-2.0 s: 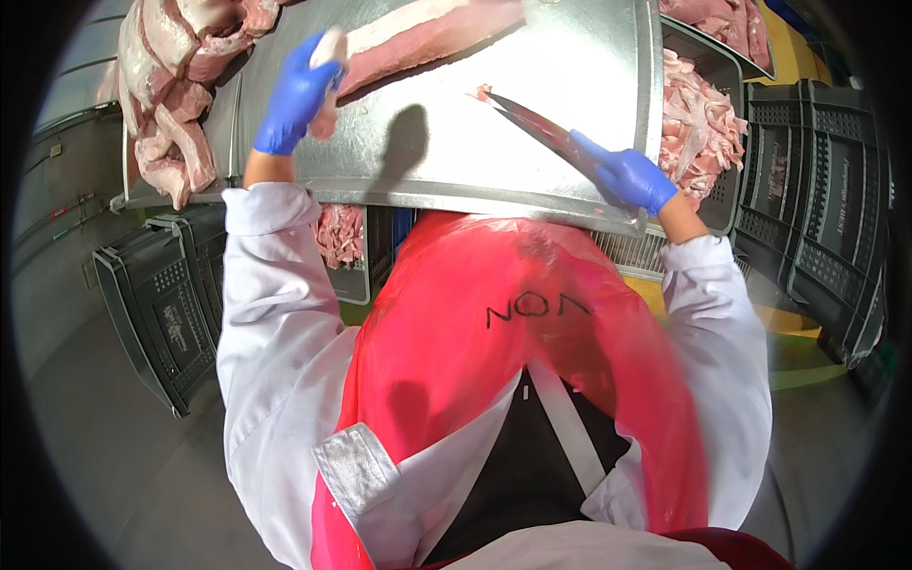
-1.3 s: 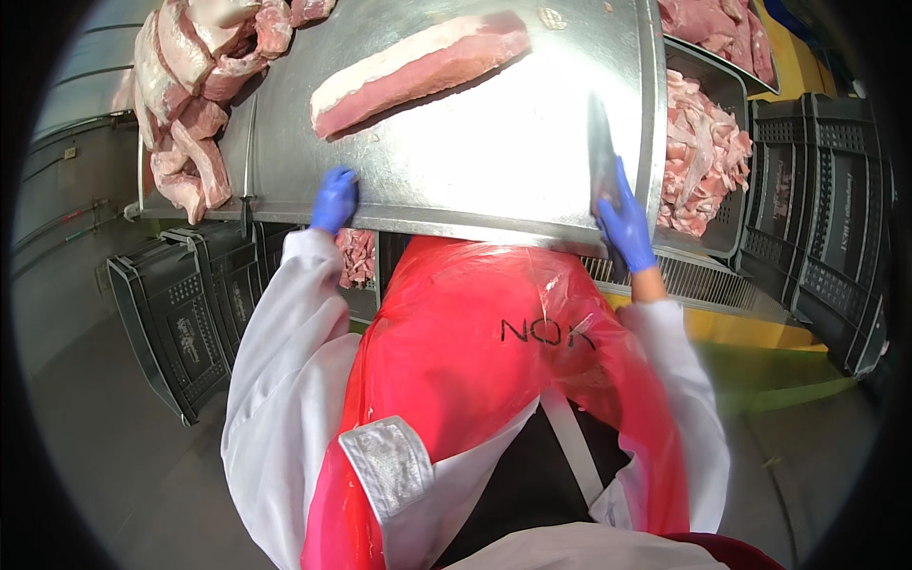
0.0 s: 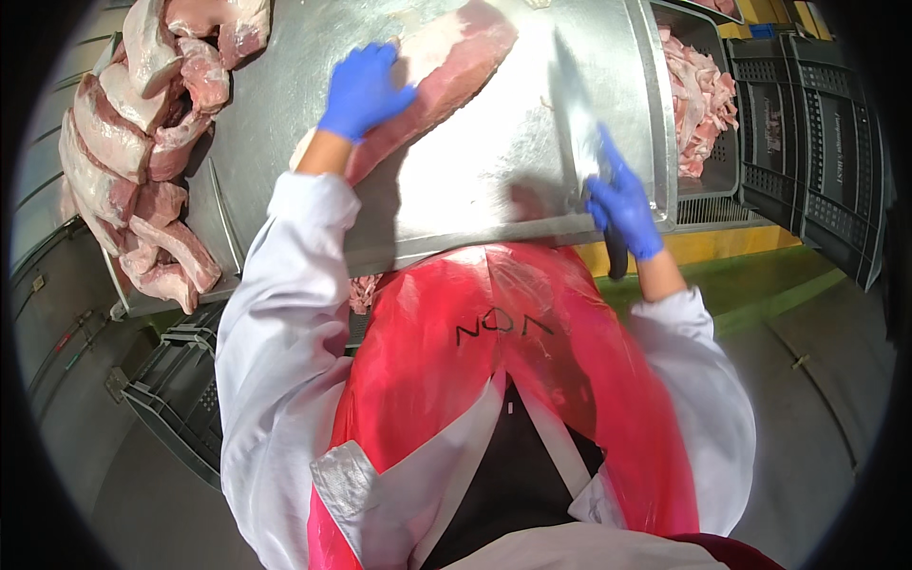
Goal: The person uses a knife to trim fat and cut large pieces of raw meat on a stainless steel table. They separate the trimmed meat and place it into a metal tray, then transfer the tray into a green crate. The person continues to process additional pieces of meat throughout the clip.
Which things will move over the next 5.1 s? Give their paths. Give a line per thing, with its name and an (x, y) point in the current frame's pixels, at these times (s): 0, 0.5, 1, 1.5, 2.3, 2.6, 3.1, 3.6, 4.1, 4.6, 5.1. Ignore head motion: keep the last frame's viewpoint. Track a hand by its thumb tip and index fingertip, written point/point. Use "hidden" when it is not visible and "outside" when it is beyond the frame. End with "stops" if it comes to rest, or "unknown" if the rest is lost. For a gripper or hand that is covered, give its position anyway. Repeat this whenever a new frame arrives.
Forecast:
large black-handled knife: (587, 157) (515, 22) (503, 54) (501, 97) (463, 85) (449, 94) (459, 178) (395, 172) (358, 177) (318, 174) (501, 151)
long pork loin: (423, 85) (459, 58) (444, 70) (425, 79) (397, 91) (388, 99) (379, 110) (369, 122) (350, 130) (335, 135) (368, 89)
long wide strip of fat: hidden hidden hidden hidden hidden hidden hidden (403, 39) (361, 51) (370, 35) (654, 93)
left hand: (418, 85)/(400, 54) (471, 14)/(451, 16) (460, 11)/(449, 20) outside outside outside outside outside outside unknown
right hand: (586, 179)/(594, 127) (509, 25)/outside (501, 59)/(490, 21) (488, 76)/(476, 43) (449, 80)/(437, 40) (435, 91)/(430, 54) (420, 147)/(405, 107) (392, 173)/(384, 133) (359, 190)/(349, 145) (314, 197)/(322, 191) (407, 242)/(375, 212)

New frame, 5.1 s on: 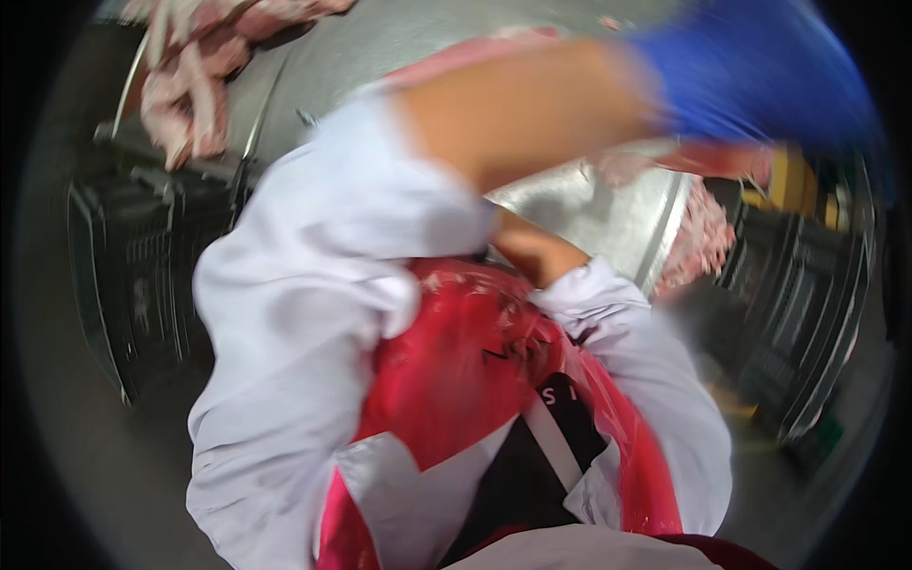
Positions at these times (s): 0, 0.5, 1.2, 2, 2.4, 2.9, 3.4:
large black-handled knife: (528, 187) (669, 267) (598, 202) (614, 191) (635, 236) (630, 221) (631, 205)
long wide strip of fat: (691, 160) (543, 163) (526, 177) (546, 131) (493, 119) (558, 141) (459, 154)
left hand: (751, 66)/(743, 56) (507, 184)/(506, 161) (565, 172)/(564, 164) (526, 119)/(523, 115) (520, 108)/(512, 80) (659, 44)/(664, 41) (399, 194)/(381, 166)
right hand: (416, 218)/(401, 179) (658, 293)/(669, 266) (598, 241)/(607, 214) (618, 231)/(629, 203) (635, 248)/(647, 225) (628, 255)/(626, 235) (631, 231)/(638, 208)

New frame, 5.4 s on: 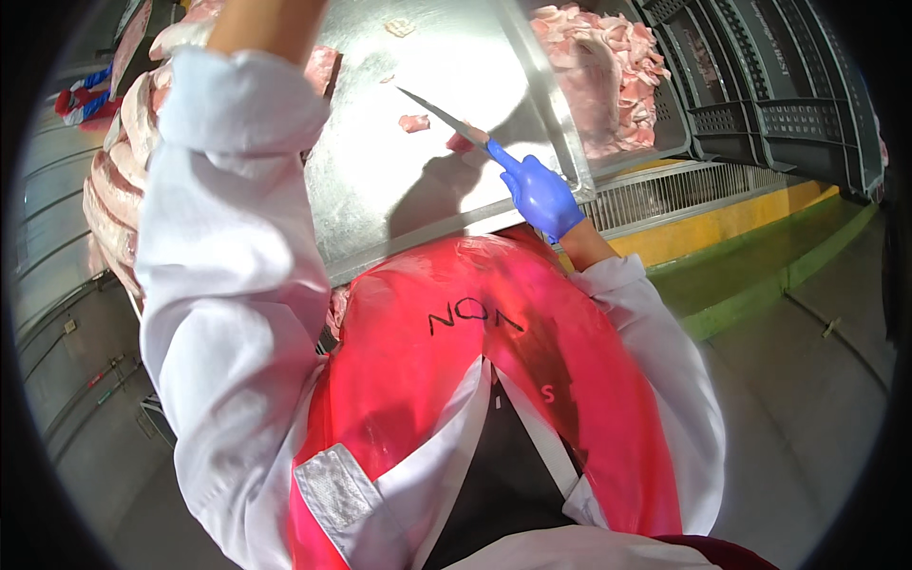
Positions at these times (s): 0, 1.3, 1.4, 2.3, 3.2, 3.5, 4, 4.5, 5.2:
large black-handled knife: (470, 134) (588, 107) (558, 127) (469, 112) (348, 56) (355, 68) (344, 74) (354, 120) (330, 171)
long pork loin: (322, 71) (322, 71) (322, 71) (249, 157) (285, 123) (285, 132) (278, 146) (260, 160) (202, 225)
thin strip of meat: hidden hidden hidden hidden hidden hidden (306, 62) (279, 86) (212, 124)
small meat scrap: (413, 124) (377, 158) (326, 215) hidden hidden hidden hidden hidden hidden
right hand: (510, 180)/(497, 145) (611, 149)/(591, 136) (584, 154)/(567, 145) (479, 137)/(477, 135) (344, 57)/(343, 28) (359, 71)/(347, 49) (346, 81)/(335, 62) (360, 123)/(341, 100) (330, 182)/(325, 146)

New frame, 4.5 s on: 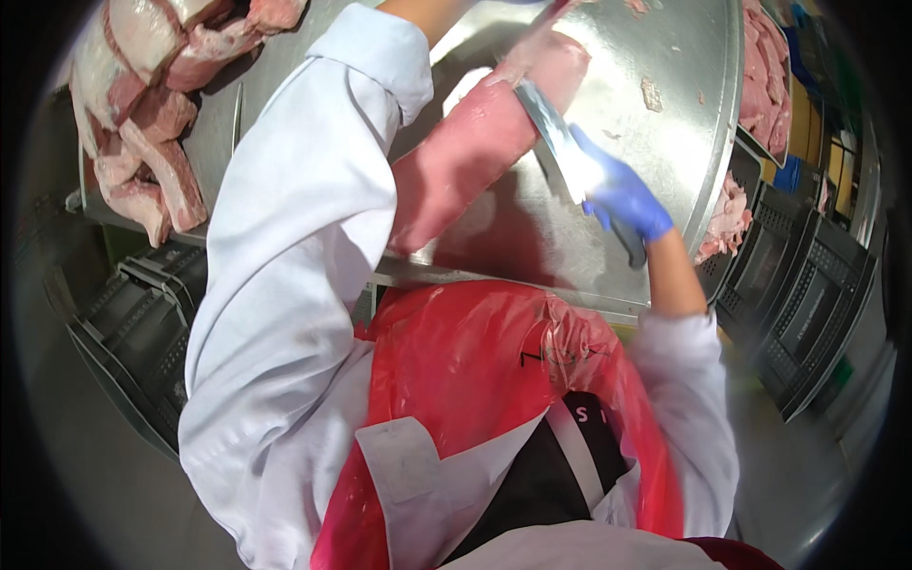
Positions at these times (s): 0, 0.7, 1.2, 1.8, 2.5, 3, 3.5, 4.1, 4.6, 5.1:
large black-handled knife: (570, 160) (514, 194) (509, 236) (541, 98) (537, 291) (541, 159) (500, 169) (499, 260) (524, 301) (473, 220)
long pork loin: (477, 142) (370, 207) (324, 277) (324, 277) (324, 277) (440, 215) (476, 183) (488, 179) (516, 166) (515, 165)
thin strip of meat: (530, 40) (496, 59) (362, 127) (332, 126) (340, 120) (357, 124) (358, 123) (338, 138) (357, 138) (346, 135)
left hand: outside outside outside (475, 153)/(468, 147) (438, 150)/(439, 135) (500, 153)/(489, 147) (495, 144)/(491, 149) (471, 154)/(475, 156) (391, 170)/(390, 159) (441, 213)/(444, 207)
right hand: (579, 174)/(566, 119) (513, 212)/(519, 155) (514, 272)/(525, 205) (559, 157)/(555, 102) (544, 351)/(559, 293) (535, 184)/(559, 135) (503, 193)/(519, 138) (505, 283)/(507, 227) (538, 349)/(541, 294) (489, 254)/(485, 206)

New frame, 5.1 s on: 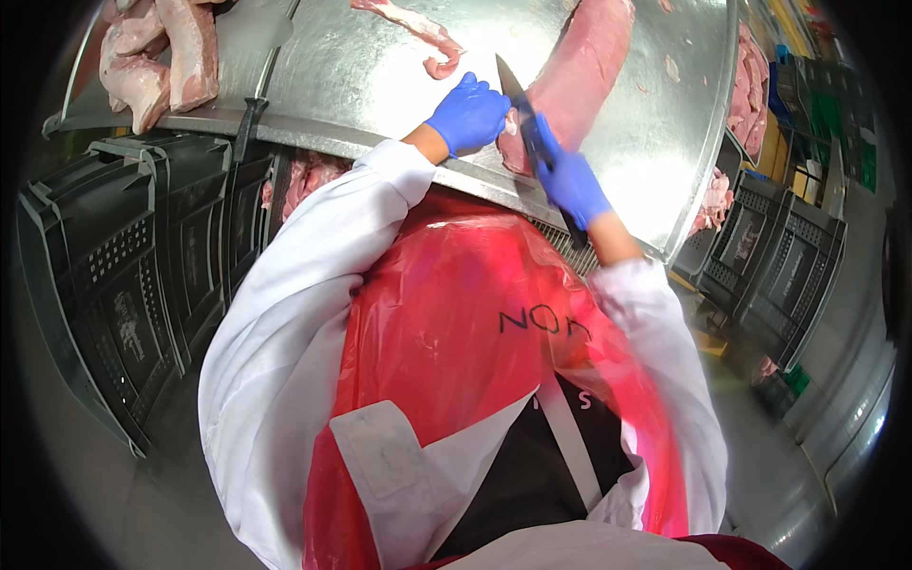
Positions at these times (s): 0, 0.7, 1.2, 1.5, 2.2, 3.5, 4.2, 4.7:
large black-handled knife: (530, 128) (649, 184) (618, 96) (618, 88) (702, 113) (689, 226) (679, 257) (696, 244)
long pork loin: (574, 85) (576, 86) (576, 86) (576, 86) (622, 100) (750, 128) hidden hidden
cut half of pork loin: hidden hidden hidden hidden hidden (675, 125) (608, 44) (527, 60)
thin strip of meat: (420, 28) (403, 36) (285, 200) hidden hidden hidden hidden hidden
left hand: (498, 119)/(499, 116) (443, 77)/(439, 71) (270, 222)/(260, 220) (475, 107)/(459, 88) (592, 117)/(598, 97) (728, 77)/(722, 70) (604, 77)/(612, 25) (534, 65)/(526, 62)
right hand: (543, 162)/(543, 117) (638, 207)/(650, 165) (586, 100)/(592, 84) (597, 101)/(605, 93) (677, 122)/(687, 116) (648, 243)/(651, 235) (634, 273)/(638, 270) (652, 258)/(656, 252)

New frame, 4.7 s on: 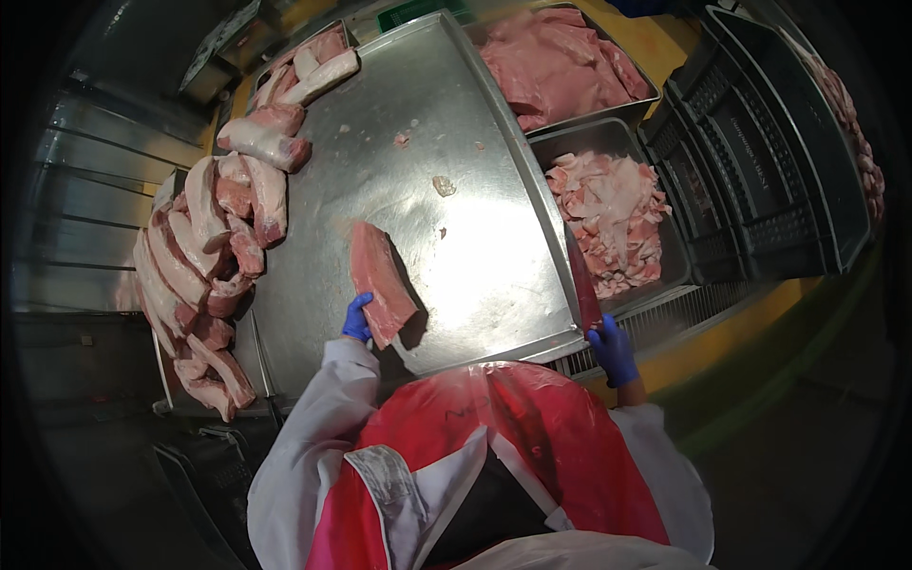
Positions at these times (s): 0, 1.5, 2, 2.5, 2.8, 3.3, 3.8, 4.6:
large black-handled knife: (586, 295) (570, 281) hidden hidden hidden hidden hidden hidden
left hand: (367, 294)/(379, 285) (668, 270)/(663, 261) (808, 276)/(806, 260) (773, 192)/(764, 186) (734, 250)/(724, 249) (700, 107)/(693, 113) (643, 76)/(630, 82) (617, 83)/(630, 97)
right hand: (591, 331)/(596, 319) (766, 383)/(768, 373) (771, 386)/(770, 387) (784, 346)/(783, 350) (820, 198)/(816, 196) (780, 177)/(780, 180) (744, 116)/(746, 120) outside

